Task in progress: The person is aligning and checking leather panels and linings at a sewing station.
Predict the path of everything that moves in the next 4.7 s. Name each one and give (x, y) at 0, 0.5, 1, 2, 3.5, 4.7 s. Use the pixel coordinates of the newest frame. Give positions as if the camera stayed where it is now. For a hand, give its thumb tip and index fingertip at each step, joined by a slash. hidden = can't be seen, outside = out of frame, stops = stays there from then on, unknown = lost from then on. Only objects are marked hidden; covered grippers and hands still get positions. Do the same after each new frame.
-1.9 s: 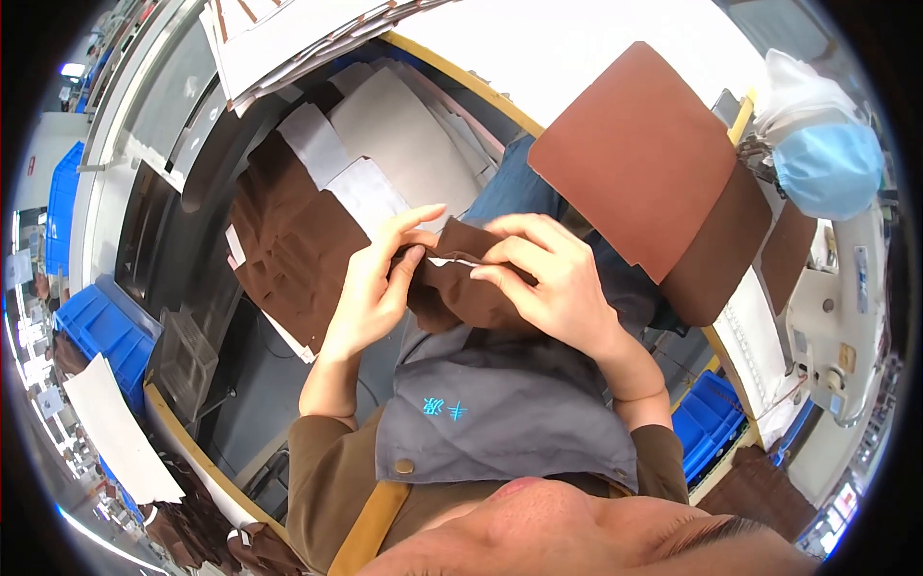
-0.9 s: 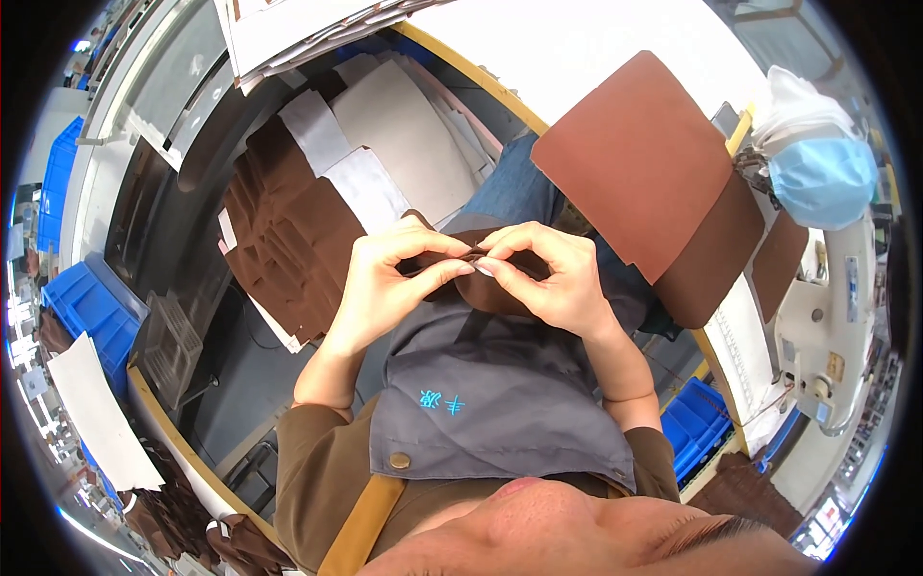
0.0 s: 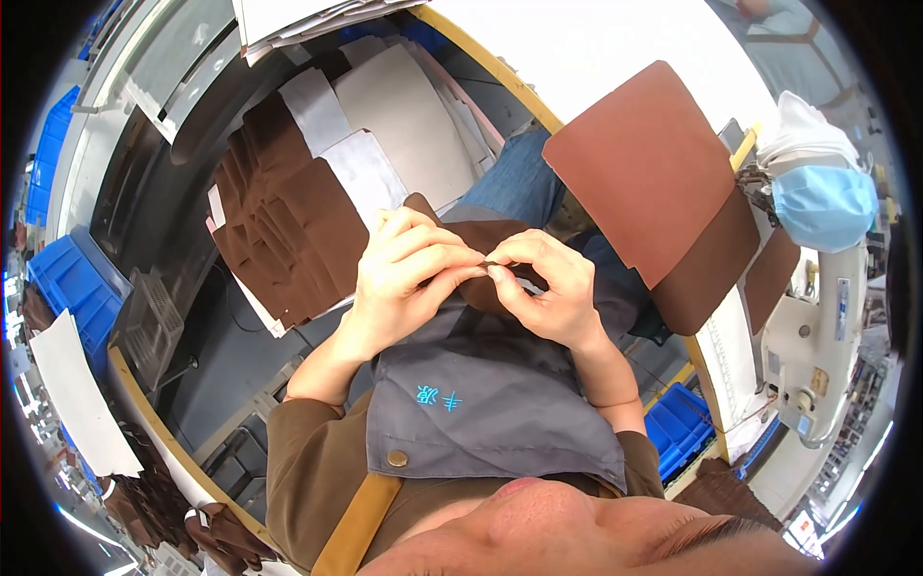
brown garment panel with white lining: (482, 252) (492, 243) (499, 243) (442, 242) (429, 246) (451, 251)
left hand: (474, 271)/(473, 253) (468, 282)/(471, 261) (463, 278)/(463, 263) (298, 216)/(297, 211) (293, 222)/(290, 216) (358, 256)/(350, 251)
right hand: (494, 265)/(498, 255) (491, 277)/(494, 267) (494, 280)/(491, 256) (550, 269)/(548, 262) (542, 259)/(544, 255) (585, 243)/(588, 232)

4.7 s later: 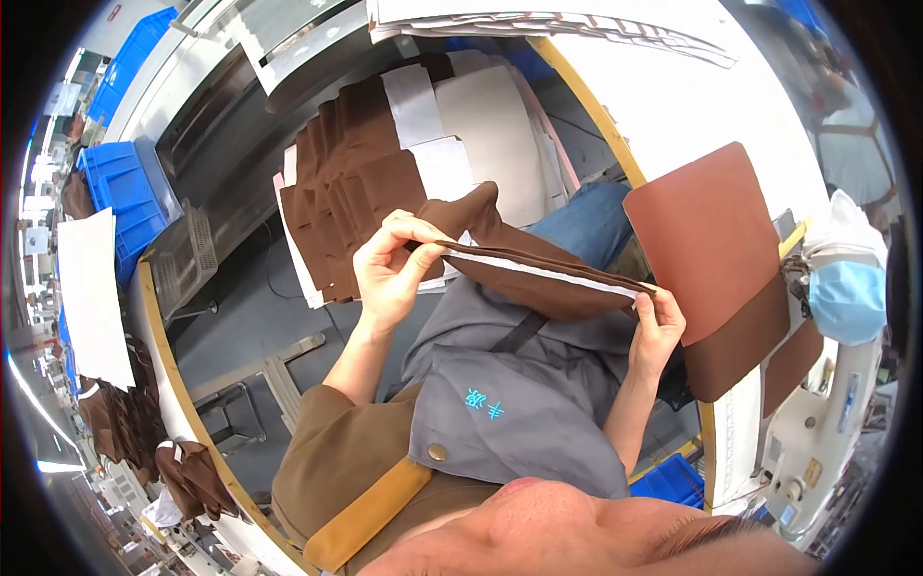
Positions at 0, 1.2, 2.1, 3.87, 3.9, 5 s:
left hand: (439, 247)/(435, 240) (417, 230)/(412, 228) (389, 207)/(394, 199) (396, 213)/(395, 206) (397, 213)/(397, 206) (402, 226)/(398, 223)
right hand: (637, 293)/(642, 285) (624, 325)/(632, 314) (589, 326)/(594, 313) (601, 319)/(599, 304) (603, 318)/(600, 304) (624, 311)/(625, 298)

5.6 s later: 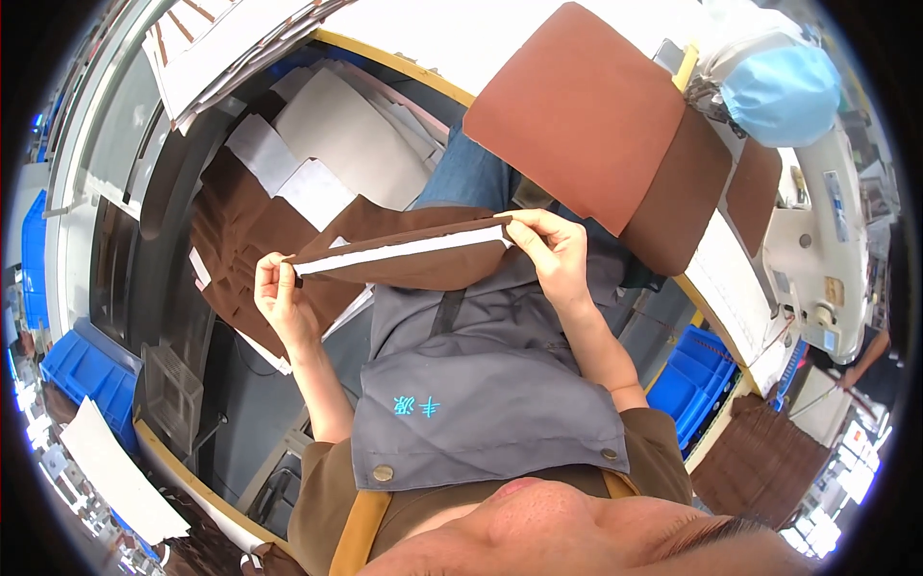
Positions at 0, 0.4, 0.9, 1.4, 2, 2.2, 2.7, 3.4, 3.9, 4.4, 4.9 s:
brown garment panel with white lining: (401, 248) (397, 252) (400, 252) (394, 258) (411, 254) (404, 249) (407, 258) (413, 263) (414, 265) (412, 264) (387, 254)
left hand: (285, 265)/(280, 260) (287, 263)/(286, 258) (285, 264)/(285, 258) (286, 266)/(282, 259) (405, 276)/(381, 303) (412, 279)/(385, 306) (430, 329)/(405, 283) (419, 306)/(406, 294) (415, 312)/(402, 301) (410, 302)/(394, 279) (299, 282)/(294, 280)
right hand: (512, 226)/(498, 219) (506, 226)/(488, 218) (495, 246)/(489, 223) (506, 228)/(509, 202) (489, 267)/(481, 239) (439, 272)/(426, 256) (449, 277)/(441, 277) (460, 280)/(452, 285) (450, 305)/(447, 305) (435, 284)/(432, 281) (471, 269)/(476, 240)

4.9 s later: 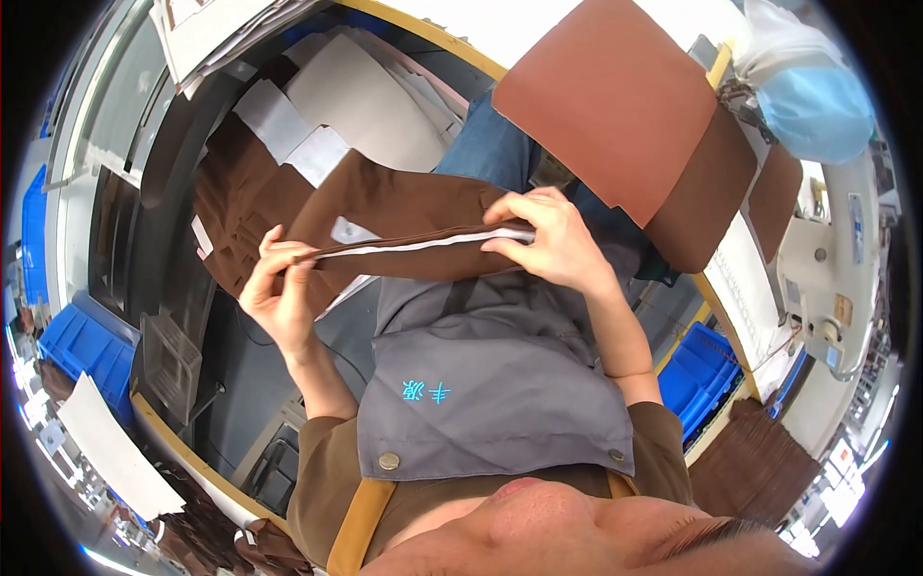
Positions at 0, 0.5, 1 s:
left hand: (308, 252)/(303, 250) (272, 238)/(274, 235) (272, 235)/(274, 233)
right hand: (491, 249)/(498, 218) (497, 234)/(495, 218) (503, 234)/(511, 206)

